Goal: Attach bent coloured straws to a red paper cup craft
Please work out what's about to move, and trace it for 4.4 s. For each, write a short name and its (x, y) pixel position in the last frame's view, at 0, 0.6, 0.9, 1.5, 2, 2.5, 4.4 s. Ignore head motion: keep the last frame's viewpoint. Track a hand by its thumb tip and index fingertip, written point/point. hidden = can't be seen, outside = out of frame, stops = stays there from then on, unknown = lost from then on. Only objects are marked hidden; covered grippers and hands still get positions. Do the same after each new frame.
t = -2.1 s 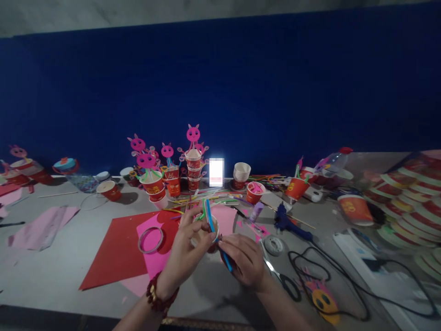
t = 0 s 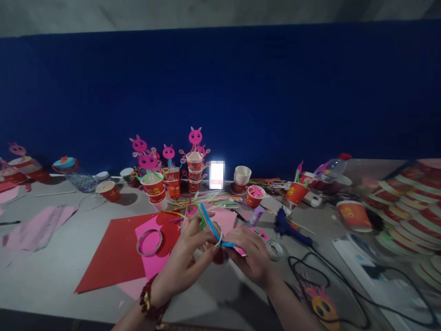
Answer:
red paper cup with blue and green straws: (212, 240) (212, 233) (212, 233) (215, 235) (212, 235) (212, 235) (223, 246)
dark blue hot glue gun: (287, 227) (287, 227) (287, 227) (287, 227) (287, 226) hidden (281, 269)
left hand: (213, 247)/(221, 248) (214, 242)/(222, 240) (215, 242)/(222, 242) (216, 243)/(220, 248) (213, 243)/(217, 248) (214, 243)/(217, 248) (225, 248)/(229, 255)
right hand: (228, 247)/(221, 244) (225, 245)/(223, 245) (226, 246)/(225, 248) (262, 243)/(259, 231) (288, 232)/(288, 224) unknown

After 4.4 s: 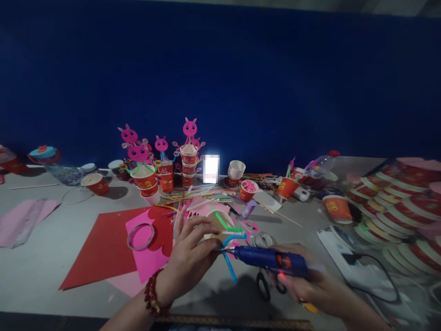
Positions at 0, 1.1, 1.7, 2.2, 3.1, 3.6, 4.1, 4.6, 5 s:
red paper cup with blue and green straws: (216, 239) (216, 239) (215, 238) (214, 230) (216, 236) (217, 240) (218, 242) (216, 243) (221, 267)
dark blue hot glue gun: (272, 260) (275, 261) (277, 258) (280, 247) (287, 229) stops
left hand: (219, 241)/(222, 248) (218, 241)/(222, 248) (218, 242)/(221, 249) (211, 239)/(218, 246) (218, 247)/(223, 248) (215, 253)/(221, 256) (216, 256)/(220, 256) (215, 263)/(216, 260) (207, 271)/(207, 259)
right hand: (277, 274)/(264, 252) (279, 277)/(267, 254) (281, 270)/(280, 273) unknown

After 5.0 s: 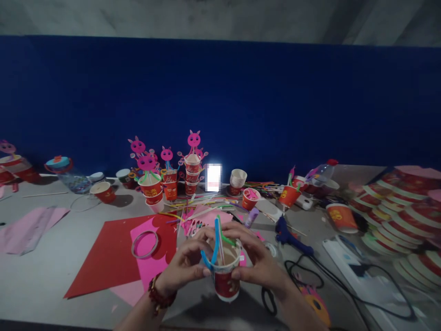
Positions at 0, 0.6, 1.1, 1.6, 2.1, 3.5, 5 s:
red paper cup with blue and green straws: (225, 271) (224, 276) (222, 270) (225, 263) (223, 255) (214, 246) (212, 248)
left hand: (212, 274)/(212, 264) (210, 267)/(210, 259) (211, 253)/(209, 241) (207, 252)/(212, 244) (215, 272)/(208, 237) (213, 257)/(202, 228) (209, 262)/(198, 228)
right hand: (233, 281)/(224, 237) (229, 284)/(221, 259) (221, 284)/(214, 255) (217, 275)/(211, 244) (221, 265)/(213, 238) (234, 263)/(227, 252) (236, 262)/(227, 257)

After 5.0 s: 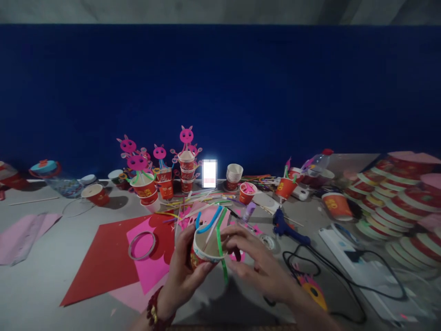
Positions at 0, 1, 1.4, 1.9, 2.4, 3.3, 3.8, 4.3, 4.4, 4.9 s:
left hand: (206, 260)/(193, 227) (205, 257)/(188, 226) (203, 257)/(186, 227) (203, 257)/(187, 228) (205, 261)/(186, 230) (212, 271)/(198, 238) (208, 262)/(190, 231) (200, 249)/(188, 222) (201, 249)/(189, 222) (204, 257)/(191, 224)
right hand: (233, 260)/(223, 255) (225, 263)/(228, 247) (228, 266)/(225, 264) (225, 264)/(226, 263) (226, 260)/(228, 262) (220, 247)/(226, 258) (223, 253)/(230, 259) (221, 267)/(220, 264) (224, 262)/(223, 260) (229, 262)/(224, 261)

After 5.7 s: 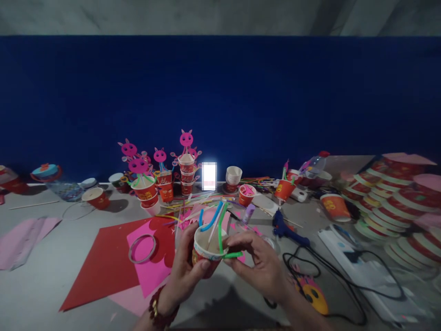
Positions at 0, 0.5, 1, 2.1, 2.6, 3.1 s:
dark blue hot glue gun: (285, 229) (285, 229) (285, 229) (282, 227) (296, 220) (302, 217)
left hand: (204, 258)/(195, 224) (217, 262)/(201, 222) (214, 261)/(199, 226) (207, 256)/(196, 230) stops
right hand: (227, 258)/(227, 246) (222, 266)/(227, 264) (223, 269)/(226, 265) (291, 238)/(284, 224) (289, 225)/(290, 220) (296, 218)/(294, 221)

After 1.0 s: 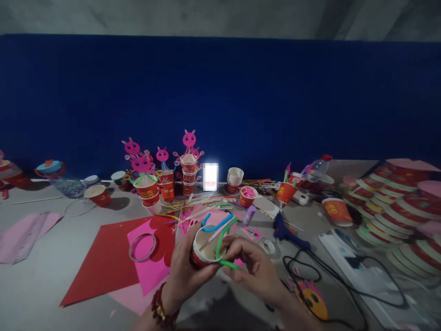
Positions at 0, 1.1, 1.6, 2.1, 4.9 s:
dark blue hot glue gun: (286, 233) (282, 230) (296, 223) (303, 220) (258, 274)
left hand: (214, 261)/(200, 226) (207, 256)/(197, 230) (209, 257)/(198, 229) (210, 258)/(198, 229) (216, 274)/(202, 230)
right hand: (223, 270)/(226, 265) (291, 241)/(284, 227) (290, 228)/(290, 223) (297, 221)/(295, 224) (262, 285)/(260, 289)

